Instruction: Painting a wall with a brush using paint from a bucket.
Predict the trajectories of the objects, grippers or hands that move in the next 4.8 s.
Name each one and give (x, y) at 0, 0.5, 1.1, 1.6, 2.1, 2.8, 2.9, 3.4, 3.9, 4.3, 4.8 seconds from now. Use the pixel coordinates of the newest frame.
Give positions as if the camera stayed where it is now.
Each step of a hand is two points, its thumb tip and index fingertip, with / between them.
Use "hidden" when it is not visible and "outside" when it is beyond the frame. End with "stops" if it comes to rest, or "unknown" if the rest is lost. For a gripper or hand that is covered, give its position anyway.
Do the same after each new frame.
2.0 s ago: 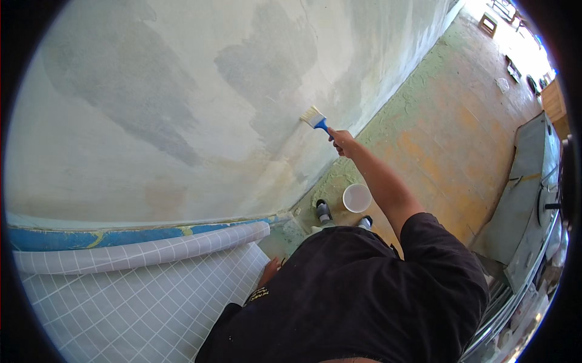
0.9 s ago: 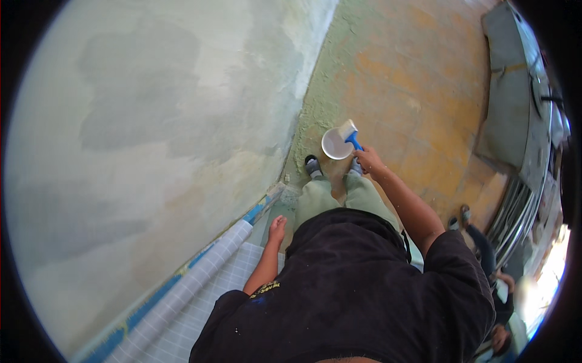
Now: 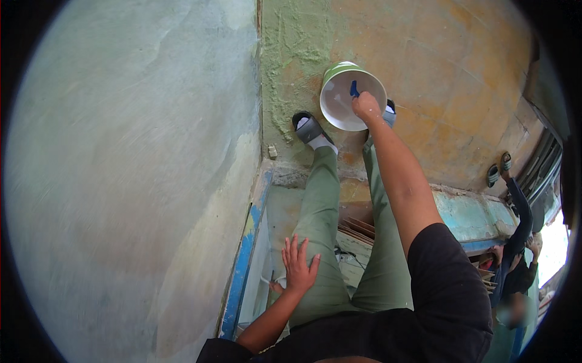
blue-handled paintbrush: (354, 89) (352, 93) (367, 121) (363, 122) (362, 118) (361, 117) (362, 119) (360, 119) (382, 141) (412, 301) hidden
right hand: (354, 98)/(361, 102) (358, 103)/(362, 103) (377, 141)/(379, 137) (373, 141)/(376, 140) (371, 137)/(374, 137) (371, 136)/(374, 136) (371, 136)/(375, 135) (369, 135)/(373, 135) (400, 153)/(395, 164) (446, 312)/(422, 303) unknown

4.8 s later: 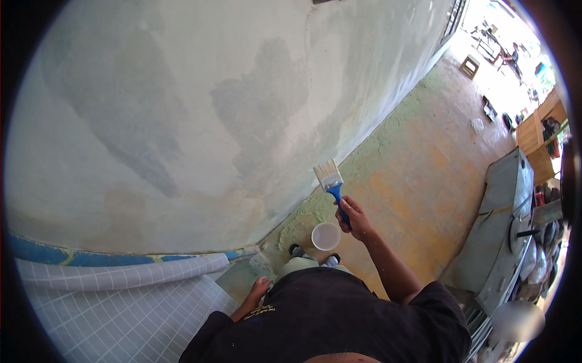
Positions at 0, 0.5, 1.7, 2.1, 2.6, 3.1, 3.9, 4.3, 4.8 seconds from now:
blue-handled paintbrush: (334, 188) (317, 148) (309, 126) (319, 157) (317, 111) (321, 109) (326, 81) (337, 138) (331, 80)
left hand: (271, 280)/(266, 279) (264, 271)/(259, 270) (320, 289)/(317, 290) (323, 291)/(320, 292) (315, 284)/(314, 286) (323, 288)/(321, 290) (324, 281)/(320, 284) (323, 277)/(317, 276) (324, 276)/(319, 276)
right hand: (343, 202)/(336, 206) (324, 158)/(320, 164) (320, 138)/(316, 142) (326, 162)/(325, 168) (327, 123)/(322, 128) (334, 116)/(330, 124) (340, 97)/(334, 105) (340, 141)/(339, 148) (343, 90)/(337, 99)

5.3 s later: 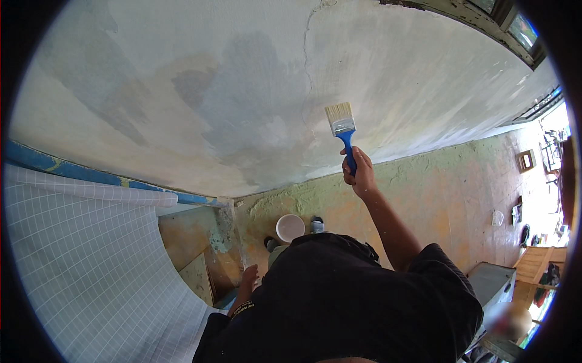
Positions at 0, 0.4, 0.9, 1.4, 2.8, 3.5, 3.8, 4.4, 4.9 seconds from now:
blue-handled paintbrush: (345, 133) (361, 111) (342, 129) (377, 69) (367, 74) (327, 98) (321, 153) (299, 36) (294, 147)
left hand: (259, 266)/(256, 265) (259, 261)/(258, 261) (258, 265)/(256, 263) (259, 260)/(257, 258) (254, 250)/(251, 247) (249, 258)/(249, 255) (253, 254)/(250, 253) (243, 249)/(241, 247) (223, 256)/(225, 254)
right hand: (356, 149)/(343, 154) (366, 125)/(359, 124) (339, 140)/(339, 149) (377, 90)/(370, 100) (377, 94)/(358, 102) (323, 112)/(323, 122) (317, 161)/(318, 170) (303, 58)/(295, 76) (295, 154)/(292, 164)

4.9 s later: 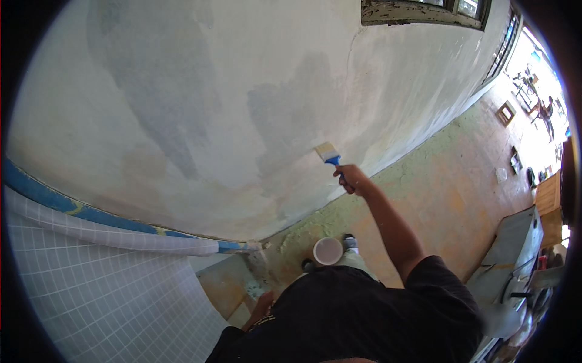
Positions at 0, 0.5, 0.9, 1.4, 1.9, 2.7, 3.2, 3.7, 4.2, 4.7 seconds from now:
blue-handled paintbrush: (333, 160) (299, 58) (326, 182) (351, 205) (354, 262) (328, 256) (325, 256) (324, 261) stops
left hand: (274, 294)/(274, 292) (265, 276)/(263, 277) (267, 286)/(267, 285) (257, 283)/(255, 283) (282, 274)/(278, 271) (279, 283)/(280, 279) (278, 284)/(278, 281) (281, 288)/(280, 286) stops
right hand: (336, 165)/(334, 175) (310, 72)/(304, 92) (330, 189)/(329, 200) (360, 216)/(350, 224) (356, 278)/(355, 272) (325, 258)/(326, 261) (324, 260)/(325, 261) (321, 269)/(324, 267) stops

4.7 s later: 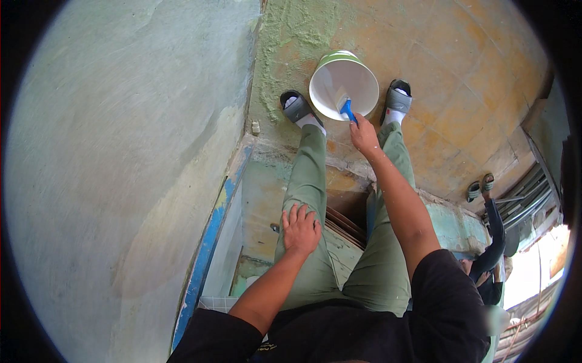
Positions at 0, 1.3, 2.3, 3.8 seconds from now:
left hand: (316, 223)/(312, 213) (316, 223)/(311, 214) (318, 222)/(313, 213) (286, 257)/(290, 251)

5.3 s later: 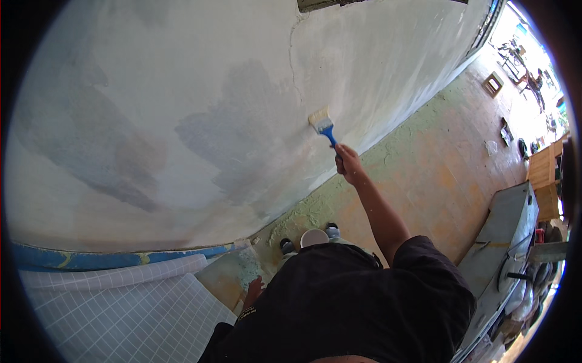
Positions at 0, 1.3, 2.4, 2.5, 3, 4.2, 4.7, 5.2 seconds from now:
blue-handled paintbrush: (326, 131) (311, 113) (344, 80) (343, 125) (356, 65) (309, 165) (329, 144) (378, 89)
left hand: (268, 285)/(263, 273) (271, 283)/(275, 283) (280, 273)/(273, 273) (281, 271)/(275, 271) (278, 271)/(278, 273) (269, 276)/(268, 279) (267, 284)/(267, 286) (267, 278)/(269, 281)
right hand: (338, 145)/(334, 149) (329, 126)/(321, 135) (361, 101)/(351, 106) (354, 131)/(348, 138) (371, 88)/(362, 92) (323, 176)/(319, 169) (333, 165)/(334, 151) (379, 108)/(381, 99)

